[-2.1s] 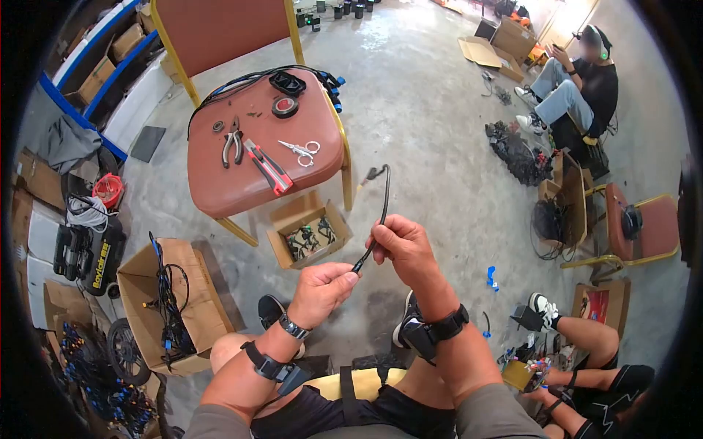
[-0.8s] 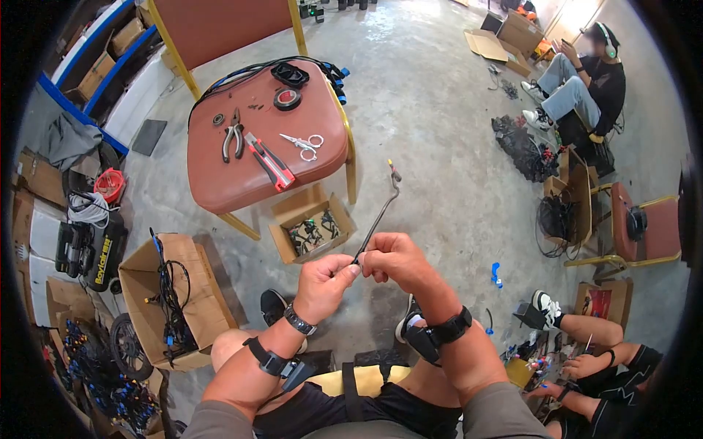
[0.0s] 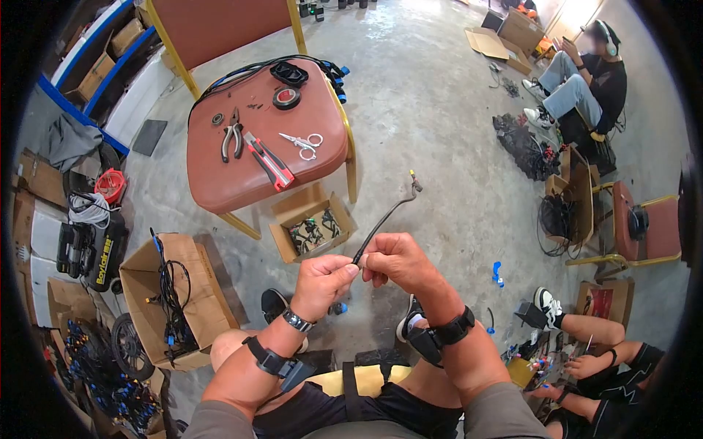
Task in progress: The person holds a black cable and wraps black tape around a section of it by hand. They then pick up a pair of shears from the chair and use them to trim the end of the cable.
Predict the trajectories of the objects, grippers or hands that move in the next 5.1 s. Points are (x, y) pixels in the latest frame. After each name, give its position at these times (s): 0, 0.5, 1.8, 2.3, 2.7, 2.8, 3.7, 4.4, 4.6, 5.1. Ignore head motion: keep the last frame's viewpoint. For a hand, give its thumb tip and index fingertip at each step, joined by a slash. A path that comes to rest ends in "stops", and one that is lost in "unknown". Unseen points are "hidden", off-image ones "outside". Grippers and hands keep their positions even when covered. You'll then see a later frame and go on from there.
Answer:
black cable with yellow and blue connectors: (358, 256) (354, 254) (353, 256) (357, 257) (348, 249) (348, 250) (351, 254) (363, 249) (367, 245) (367, 242)
left hand: (354, 267)/(358, 267) (347, 262)/(355, 264) (347, 265)/(354, 267) (359, 271)/(358, 269) (344, 262)/(354, 263) (343, 261)/(355, 264) (347, 260)/(356, 250) (358, 246)/(362, 236) (362, 245)/(366, 233) (363, 239)/(367, 227)
right hand: (364, 258)/(365, 264) (362, 254)/(358, 259) (358, 257)/(361, 261) (357, 252)/(363, 260) (359, 242)/(341, 240) (359, 249)/(338, 242) (358, 261)/(354, 270) (372, 259)/(381, 260) (376, 254)/(383, 256) (375, 250)/(382, 254)

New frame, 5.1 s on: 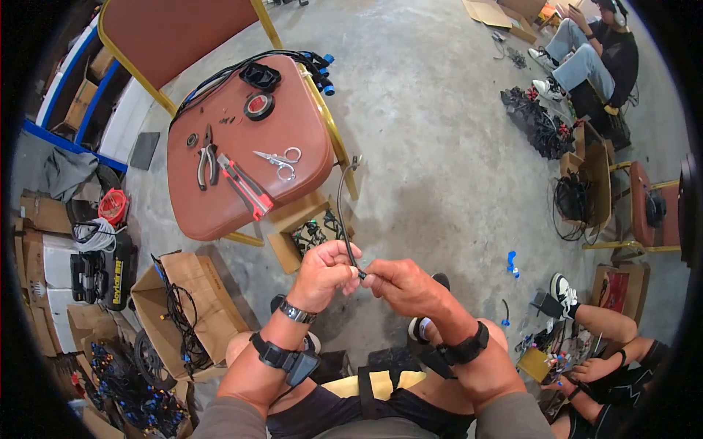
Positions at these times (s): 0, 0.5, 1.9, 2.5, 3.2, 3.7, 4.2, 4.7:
black cable with yellow and blue connectors: (358, 271) (359, 272) (358, 263) (357, 264) (355, 258) (359, 254) (361, 252) (350, 253)
left hand: (353, 269)/(358, 254) (351, 273)/(359, 255) (353, 269)/(355, 271) (352, 267)/(354, 267) (358, 267)/(367, 246) (360, 267)/(368, 250) (352, 264)/(358, 260) (340, 263)/(346, 254)
right hand: (368, 281)/(376, 282) (367, 279)/(367, 286) (366, 272)/(367, 278) (366, 272)/(372, 274) (367, 271)/(362, 264) (384, 250)/(375, 224) (377, 248)/(377, 237) (374, 241)/(380, 239)

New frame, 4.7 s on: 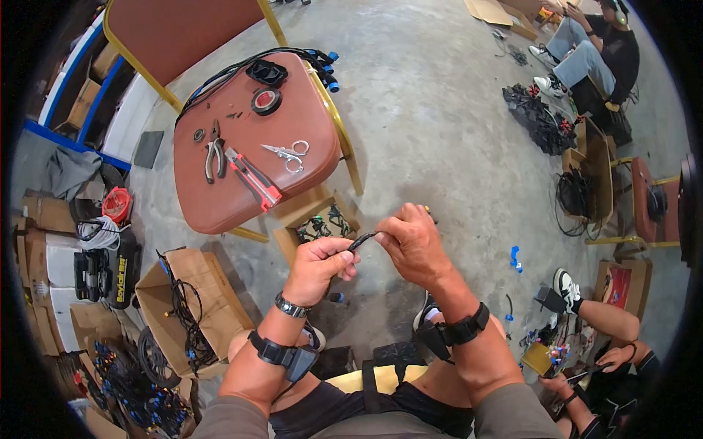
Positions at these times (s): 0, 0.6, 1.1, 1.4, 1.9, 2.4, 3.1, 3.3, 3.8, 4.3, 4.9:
black cable with yellow and blue connectors: (358, 243) (328, 285) (325, 300) (334, 304) (330, 290) (336, 292) (329, 290) (327, 294) (343, 287) (352, 292) (348, 290)
left hand: (348, 253)/(353, 244) (322, 291)/(321, 282) (322, 306)/(321, 299) (333, 310)/(330, 307) (331, 296)/(332, 287) (334, 299)/(335, 292) (329, 302)/(325, 294) (338, 306)/(334, 296) (341, 300)/(340, 297) (343, 304)/(357, 305) (347, 302)/(352, 302)
right hand: (382, 230)/(387, 228) (340, 292)/(335, 280) (335, 304)/(338, 298) (341, 308)/(353, 301) (344, 294)/(350, 286) (347, 293)/(350, 288) (356, 292)/(360, 283) (355, 294)/(359, 285) (361, 285)/(366, 277) (366, 284)/(364, 279) (371, 267)/(365, 241)

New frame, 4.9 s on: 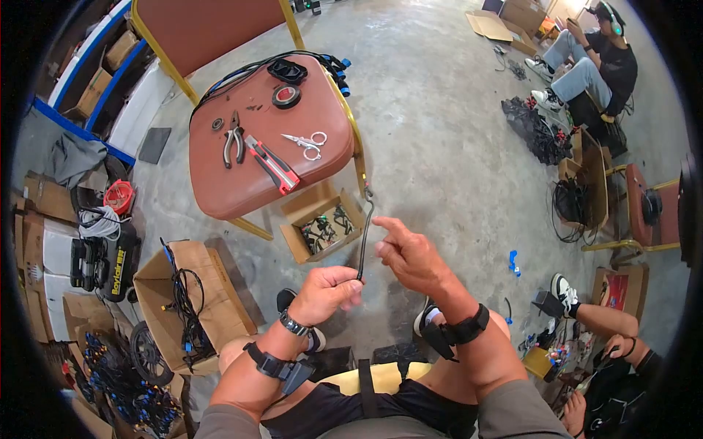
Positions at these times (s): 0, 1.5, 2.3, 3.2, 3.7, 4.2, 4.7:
black cable with yellow and blue connectors: (360, 272) (366, 267) (363, 257) (365, 231) (367, 237) (366, 236) (361, 227)
left hand: (360, 283)/(364, 285) (367, 279)/(365, 282) (366, 267)/(364, 264) (360, 239)/(363, 240) (361, 244)/(367, 246) (357, 246)/(362, 242) (347, 235)/(356, 235)
right hand: (384, 248)/(378, 224) (374, 244)/(372, 239) (371, 241)/(370, 243) (375, 225)/(368, 224) (374, 224)/(373, 229) (376, 222)/(376, 229) (373, 226)/(364, 216)

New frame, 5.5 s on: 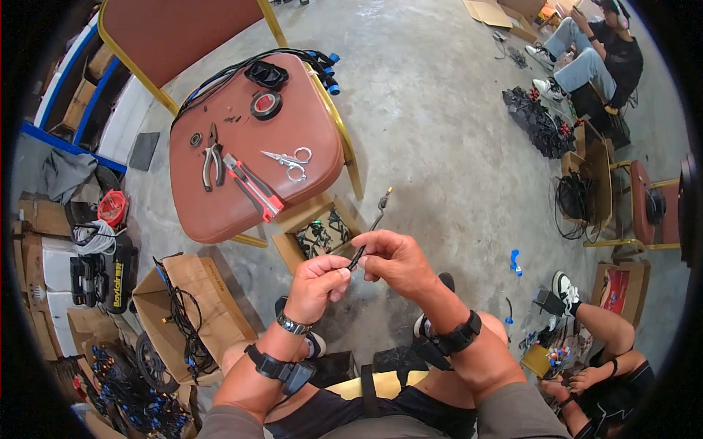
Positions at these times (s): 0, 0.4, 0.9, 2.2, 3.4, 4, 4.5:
black cable with yellow and blue connectors: (356, 259) (354, 262) (355, 268) (357, 269) (354, 263) (337, 301) (345, 307)
left hand: (343, 270)/(349, 265) (345, 271)/(352, 269) (351, 279)/(353, 277) (351, 278)/(353, 276) (350, 273)/(346, 279) (343, 308)/(337, 301) (334, 304)/(336, 309)
right hand: (363, 260)/(355, 244) (361, 265)/(354, 250) (361, 269)/(355, 257) (363, 271)/(355, 263) (364, 267)/(366, 258) (357, 303)/(362, 299) (351, 316)/(362, 308)

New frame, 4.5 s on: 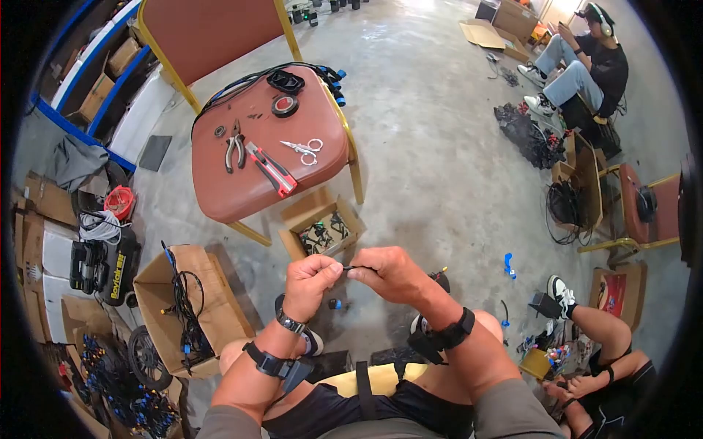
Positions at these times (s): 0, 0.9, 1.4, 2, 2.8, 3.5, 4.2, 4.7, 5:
black cable with yellow and blue connectors: (347, 268) (343, 265) (344, 266) (346, 265) (350, 264) (350, 252) (350, 255) (349, 250) (337, 238)
left hand: (338, 265)/(339, 271) (329, 240)/(342, 261) (334, 268)/(341, 254) (336, 271)/(344, 250) (341, 265)/(345, 249) (343, 262)/(345, 254) (346, 261)/(351, 254) (343, 257)/(342, 255) (324, 245)/(324, 239)
right hand: (353, 274)/(363, 269) (360, 265)/(368, 260) (360, 266)/(365, 260) (358, 268)/(366, 262) (358, 268)/(369, 262) (367, 251)/(370, 241) (361, 255)/(363, 252) (362, 253)/(366, 251) (371, 248)/(374, 239)

